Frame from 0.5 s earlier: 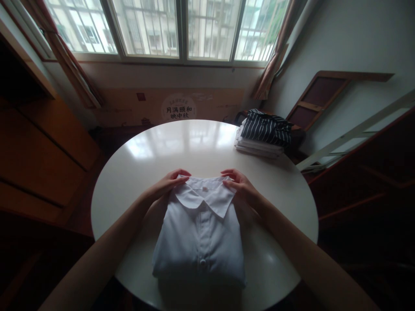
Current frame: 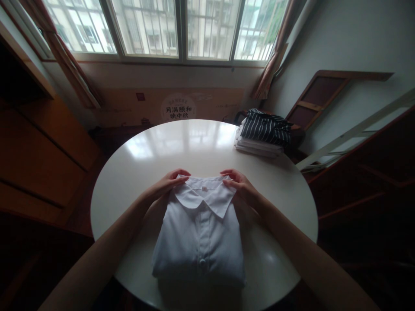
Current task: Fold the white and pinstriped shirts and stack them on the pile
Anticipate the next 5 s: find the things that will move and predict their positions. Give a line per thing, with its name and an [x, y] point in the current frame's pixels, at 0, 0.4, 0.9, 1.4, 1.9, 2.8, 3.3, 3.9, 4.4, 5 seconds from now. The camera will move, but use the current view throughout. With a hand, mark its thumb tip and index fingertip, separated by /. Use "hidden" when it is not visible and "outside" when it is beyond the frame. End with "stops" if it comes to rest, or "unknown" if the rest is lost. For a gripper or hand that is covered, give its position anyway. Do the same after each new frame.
right hand: [224, 182]/[221, 174] [223, 182]/[220, 176] [223, 182]/[220, 178] [223, 183]/[220, 178] [222, 183]/[219, 178] [221, 184]/[219, 180] [221, 183]/[219, 180] [222, 184]/[219, 180] [220, 186]/[219, 180] [221, 185]/[222, 183]

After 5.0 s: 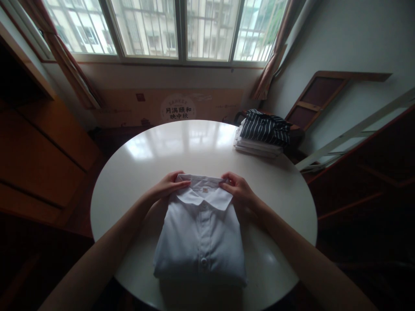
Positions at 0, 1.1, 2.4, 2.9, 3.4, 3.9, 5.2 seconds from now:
folded white collared shirt: [201, 226] [189, 209] [195, 217] stops
left hand: [191, 183]/[189, 182] [181, 171]/[175, 170] [200, 195]/[200, 189] [194, 194]/[196, 191] [197, 189]/[196, 194] [196, 189]/[198, 191] [195, 190]/[199, 191]
right hand: [221, 185]/[221, 184] [220, 186]/[218, 173] [217, 186]/[212, 180] stops

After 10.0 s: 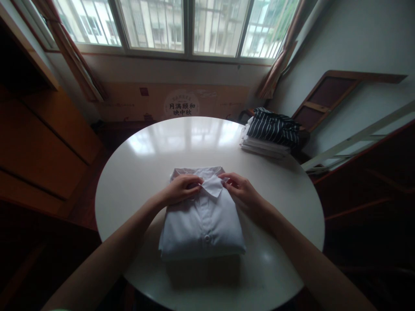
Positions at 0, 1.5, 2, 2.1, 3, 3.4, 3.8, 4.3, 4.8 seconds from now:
folded white collared shirt: [202, 215] [202, 215] [202, 215] [201, 214] [206, 204] stops
left hand: [200, 188]/[204, 187] [200, 188]/[204, 187] [200, 187]/[204, 187] [200, 188]/[204, 188] [192, 170]/[189, 167] [185, 166]/[176, 178] [183, 171]/[179, 174] [186, 168]/[183, 169] [189, 173]/[184, 175]
right hand: [224, 185]/[218, 179] [224, 185]/[218, 179] [223, 185]/[218, 179] [223, 185]/[218, 179] [233, 177]/[230, 177] [234, 175]/[232, 175] [231, 174]/[232, 177] stops

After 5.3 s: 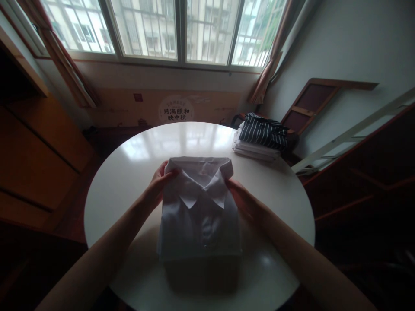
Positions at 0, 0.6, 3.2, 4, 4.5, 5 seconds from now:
folded white collared shirt: [200, 208] [210, 195] hidden [268, 127] stops
left hand: [179, 172]/[179, 167] [190, 180]/[188, 171] [189, 176]/[190, 176] [201, 179]/[201, 169] stops
right hand: [226, 182]/[214, 180] [231, 173]/[220, 174] unknown

